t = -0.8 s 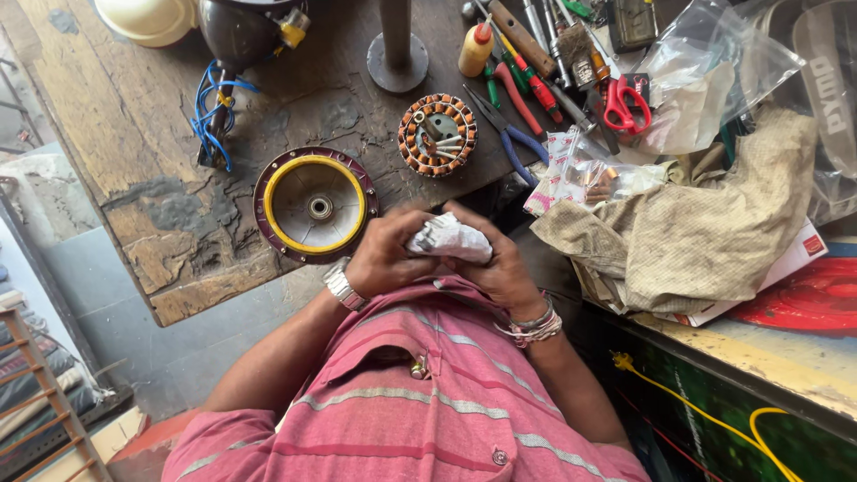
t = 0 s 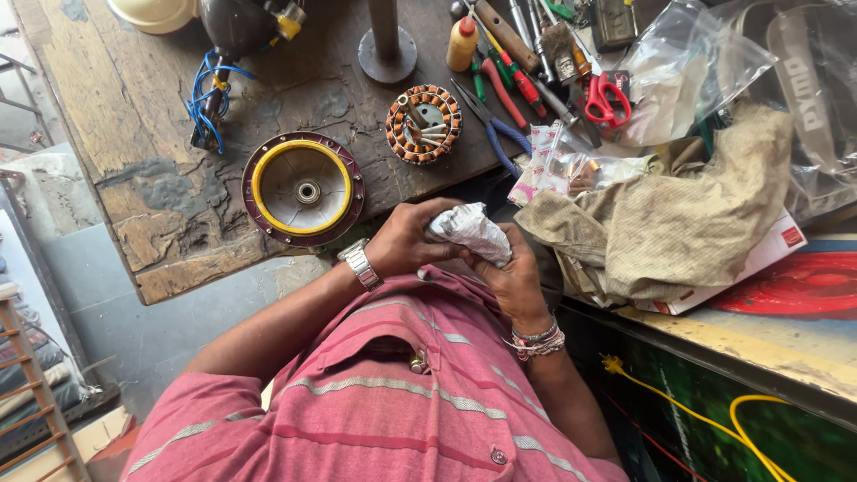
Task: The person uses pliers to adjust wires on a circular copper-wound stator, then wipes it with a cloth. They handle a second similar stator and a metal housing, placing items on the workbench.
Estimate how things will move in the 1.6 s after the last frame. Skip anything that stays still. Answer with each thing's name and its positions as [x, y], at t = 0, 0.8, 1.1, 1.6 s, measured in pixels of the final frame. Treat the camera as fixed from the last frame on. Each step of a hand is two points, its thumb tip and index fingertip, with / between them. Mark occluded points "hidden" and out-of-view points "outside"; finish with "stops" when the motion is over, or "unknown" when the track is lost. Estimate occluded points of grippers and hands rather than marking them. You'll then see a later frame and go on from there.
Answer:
white cloth bundle: [471, 232] [438, 205] [466, 184] [468, 224]
left hand: [460, 253]/[464, 206] [443, 184]/[435, 176] [477, 164]/[456, 155] [474, 204]/[461, 189]
right hand: [468, 254]/[479, 232] [553, 233]/[560, 223] [598, 212]/[609, 218] [588, 233]/[600, 243]

